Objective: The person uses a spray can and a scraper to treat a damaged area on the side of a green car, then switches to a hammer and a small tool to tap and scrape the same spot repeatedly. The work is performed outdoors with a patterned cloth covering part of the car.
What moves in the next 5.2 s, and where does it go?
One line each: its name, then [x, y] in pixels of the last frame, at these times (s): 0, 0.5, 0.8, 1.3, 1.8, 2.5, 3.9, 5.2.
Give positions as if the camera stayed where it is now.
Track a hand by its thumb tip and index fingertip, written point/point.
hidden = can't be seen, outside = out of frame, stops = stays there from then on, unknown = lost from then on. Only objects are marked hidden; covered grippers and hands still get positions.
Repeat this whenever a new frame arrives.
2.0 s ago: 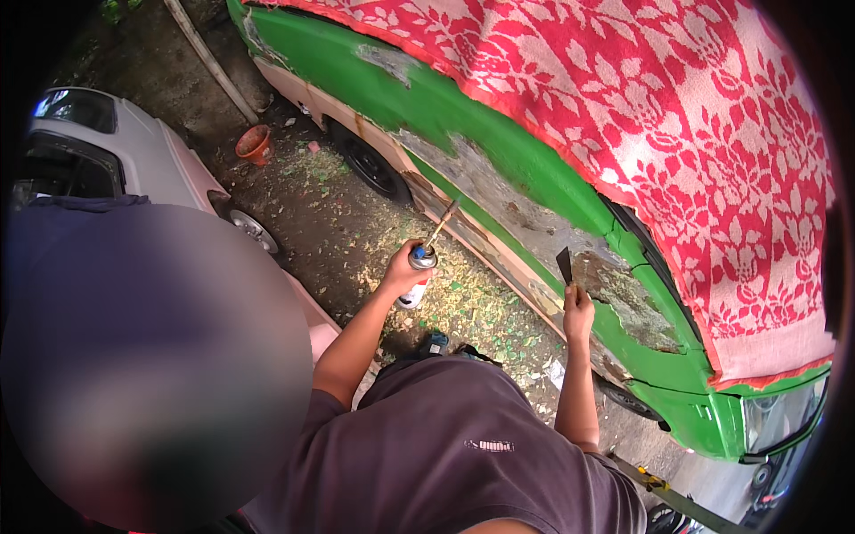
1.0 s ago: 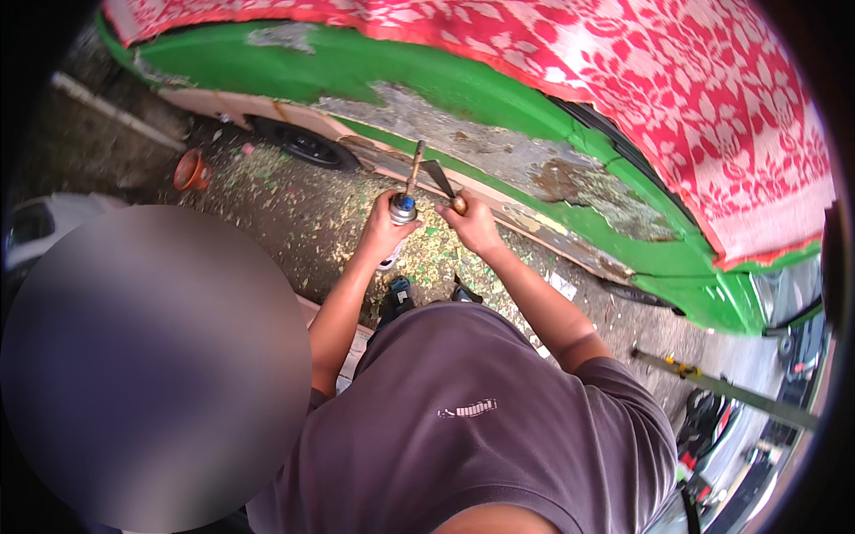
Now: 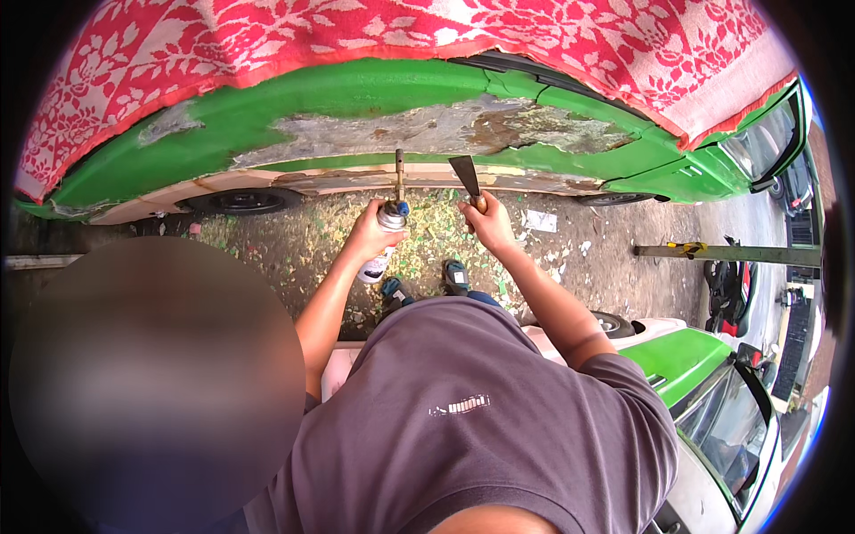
gas canister with blowtorch nozzle: [391, 219] [407, 221] [435, 214] [446, 215] [469, 211] [498, 198] [491, 208] [516, 205]
metal scraper with wooden handle: [472, 184] [513, 198] [547, 213] [547, 209] [560, 210] [594, 220] [597, 204] [600, 202]
left hand: [401, 234]/[388, 206] [417, 235]/[405, 210] [443, 229]/[434, 205] [455, 229]/[445, 204] [476, 226]/[469, 200] [503, 217]/[502, 189] [499, 223]/[492, 197] [524, 220]/[517, 193]
right hand: [461, 205]/[471, 210] [512, 218]/[518, 223] [542, 234]/[546, 239] [547, 224]/[552, 227] [560, 225]/[561, 226] [590, 234]/[590, 234] [598, 219]/[598, 217] [602, 215]/[602, 218]

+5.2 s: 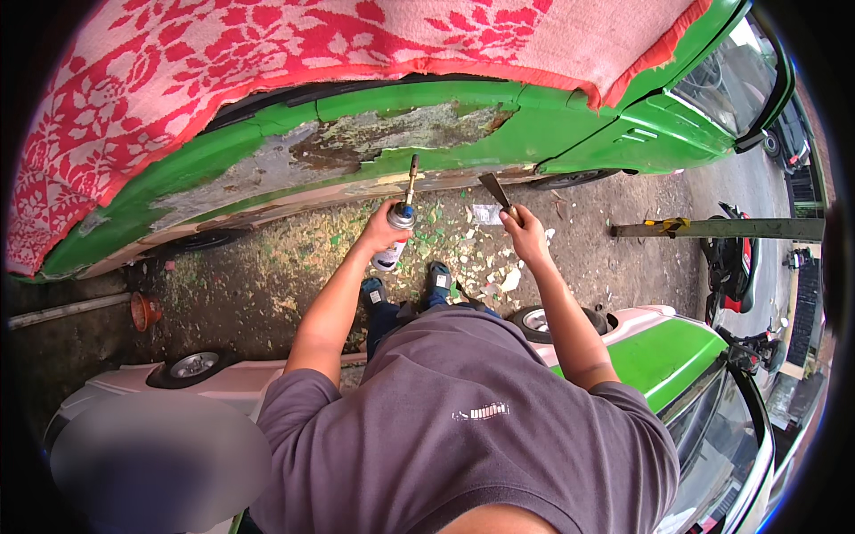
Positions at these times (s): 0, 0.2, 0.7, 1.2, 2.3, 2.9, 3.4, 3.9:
gas canister with blowtorch nozzle: [401, 218] [397, 218] [396, 220] [373, 230] [377, 228] [392, 222] [402, 220] [414, 216]
metal scraper with wooden handle: [501, 198] [502, 200] [503, 203] [493, 202] [492, 203] [502, 207] [505, 208] [515, 210]
left hand: [411, 234]/[402, 205] [407, 234]/[398, 205] [406, 236]/[395, 207] [384, 243]/[372, 218] [389, 241]/[377, 217] [404, 237]/[393, 211] [413, 235]/[402, 207] [422, 232]/[414, 205]
right hand: [503, 214]/[509, 216] [504, 217]/[510, 218] [504, 220]/[510, 219] [497, 220]/[504, 226] [495, 222]/[500, 219] [505, 226]/[512, 225] [506, 226]/[512, 225] [517, 229]/[523, 225]

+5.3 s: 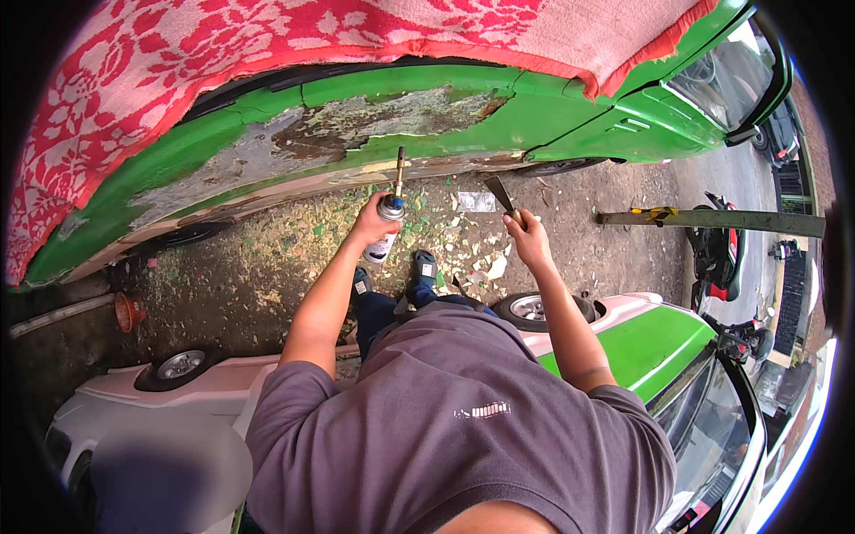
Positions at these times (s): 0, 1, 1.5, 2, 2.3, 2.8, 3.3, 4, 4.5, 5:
gas canister with blowtorch nozzle: [390, 210] [376, 217] [371, 218] [404, 209] [411, 204] [395, 210] [414, 208] [449, 203] [452, 204] [460, 200]
metal scraper with wooden handle: [504, 200] [491, 197] [487, 194] [507, 197] [517, 200] [511, 191] [534, 192] [559, 160] stops
left hand: [401, 224]/[392, 198] [388, 231]/[375, 204] [383, 233]/[372, 207] [412, 226]/[404, 197] [420, 221]/[411, 192] [405, 229]/[398, 198] [421, 227]/[416, 195] [460, 219]/[448, 188] [465, 219]/[449, 189] [472, 216]/[457, 186]
right hand: [505, 219]/[512, 214] [493, 215]/[500, 216] [489, 212]/[496, 213] [508, 217]/[513, 214] [518, 218]/[523, 213] [511, 211]/[516, 208] [531, 211]/[536, 208] [564, 177]/[563, 174] stops

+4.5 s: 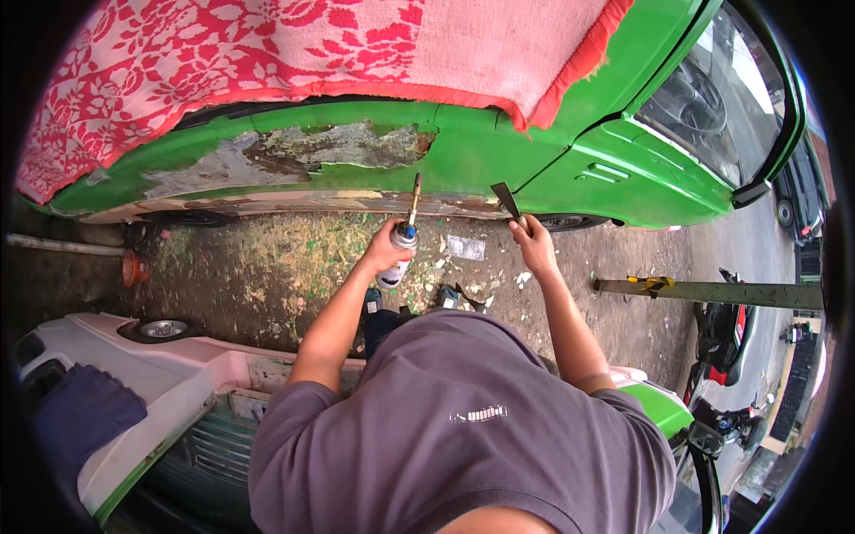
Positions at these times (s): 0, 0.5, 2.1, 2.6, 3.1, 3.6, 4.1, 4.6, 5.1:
gas canister with blowtorch nozzle: [403, 238] [409, 235] [419, 217] [420, 220] [418, 220] [426, 219] [415, 227] [421, 225] [425, 223]
metal scraper with wooden handle: [510, 206] [511, 210] [518, 212] [521, 212] [521, 213] [522, 215] stops
left hand: [413, 254]/[404, 223] [418, 252]/[410, 221] [428, 236]/[421, 201] [428, 238]/[422, 204] [428, 237]/[421, 203] [433, 236]/[428, 203] [424, 244]/[418, 212] [431, 242]/[425, 210] [433, 242]/[428, 209]
right hand: [512, 225]/[518, 227] [513, 230]/[518, 226] [519, 233]/[524, 228] [521, 232]/[527, 228] [520, 234]/[527, 228] [522, 237]/[528, 231] stops

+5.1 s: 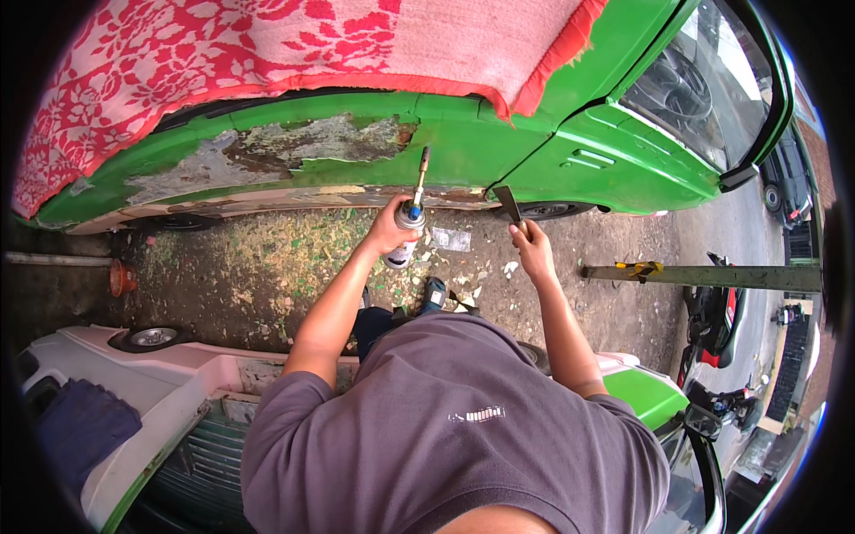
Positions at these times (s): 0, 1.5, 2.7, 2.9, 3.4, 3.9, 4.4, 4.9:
gas canister with blowtorch nozzle: [409, 216] [406, 220] [390, 227] [391, 228] [377, 232] [386, 230] [399, 227] [370, 233]
metal scraper with wooden handle: [512, 208] [508, 210] [501, 209] [502, 208] [493, 208] [496, 208] [504, 209] [487, 206]
left hand: [418, 235]/[412, 202] [415, 237]/[408, 208] [400, 241]/[391, 214] [400, 243]/[392, 217] [388, 245]/[379, 221] [396, 245]/[387, 219] [407, 243]/[400, 214] [382, 244]/[371, 221]
right hand: [512, 229]/[516, 226] [509, 230]/[514, 228] [502, 229]/[507, 226] [502, 230]/[508, 227] [493, 228]/[500, 224] [496, 228]/[503, 224] [504, 229]/[509, 226] [489, 226]/[496, 222]

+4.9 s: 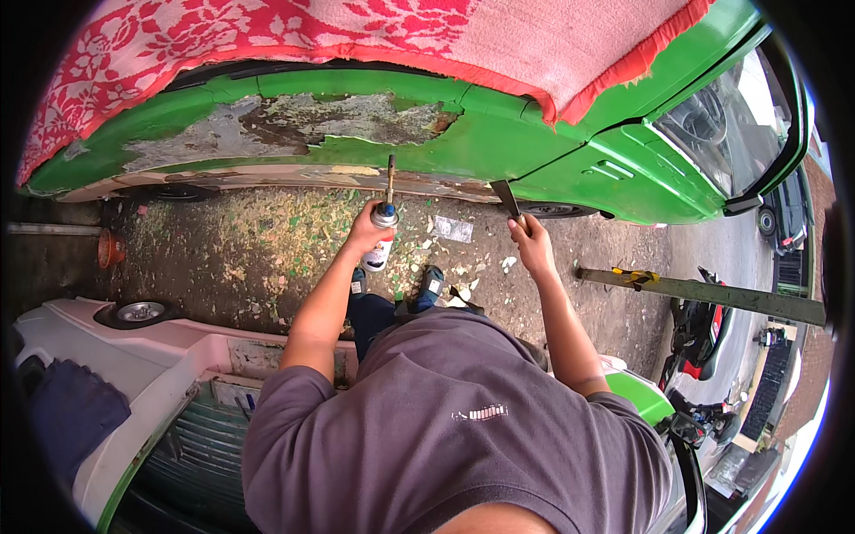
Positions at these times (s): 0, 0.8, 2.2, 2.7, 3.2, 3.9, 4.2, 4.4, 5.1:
gas canister with blowtorch nozzle: [383, 218] [337, 217] [389, 222] [385, 216] [388, 215] [402, 216] [405, 215] [407, 216] [423, 214]
metal scraper with wooden handle: [509, 203] [459, 194] [513, 217] [513, 203] [514, 203] [523, 207] [525, 206] [528, 207] [533, 209]
left hand: [396, 231]/[386, 206] [348, 231]/[339, 206] [396, 239]/[393, 211] [392, 233]/[388, 207] [396, 231]/[390, 205] [409, 233]/[405, 208] [414, 232]/[408, 206] [416, 232]/[410, 205] [434, 231]/[426, 203]
right hand: [510, 224]/[515, 220] [459, 216]/[468, 212] [507, 234]/[511, 243] [509, 223]/[514, 231] [509, 223]/[513, 228] [520, 224]/[524, 232] [523, 226]/[528, 234] [523, 227]/[529, 234] [530, 229]/[535, 237]

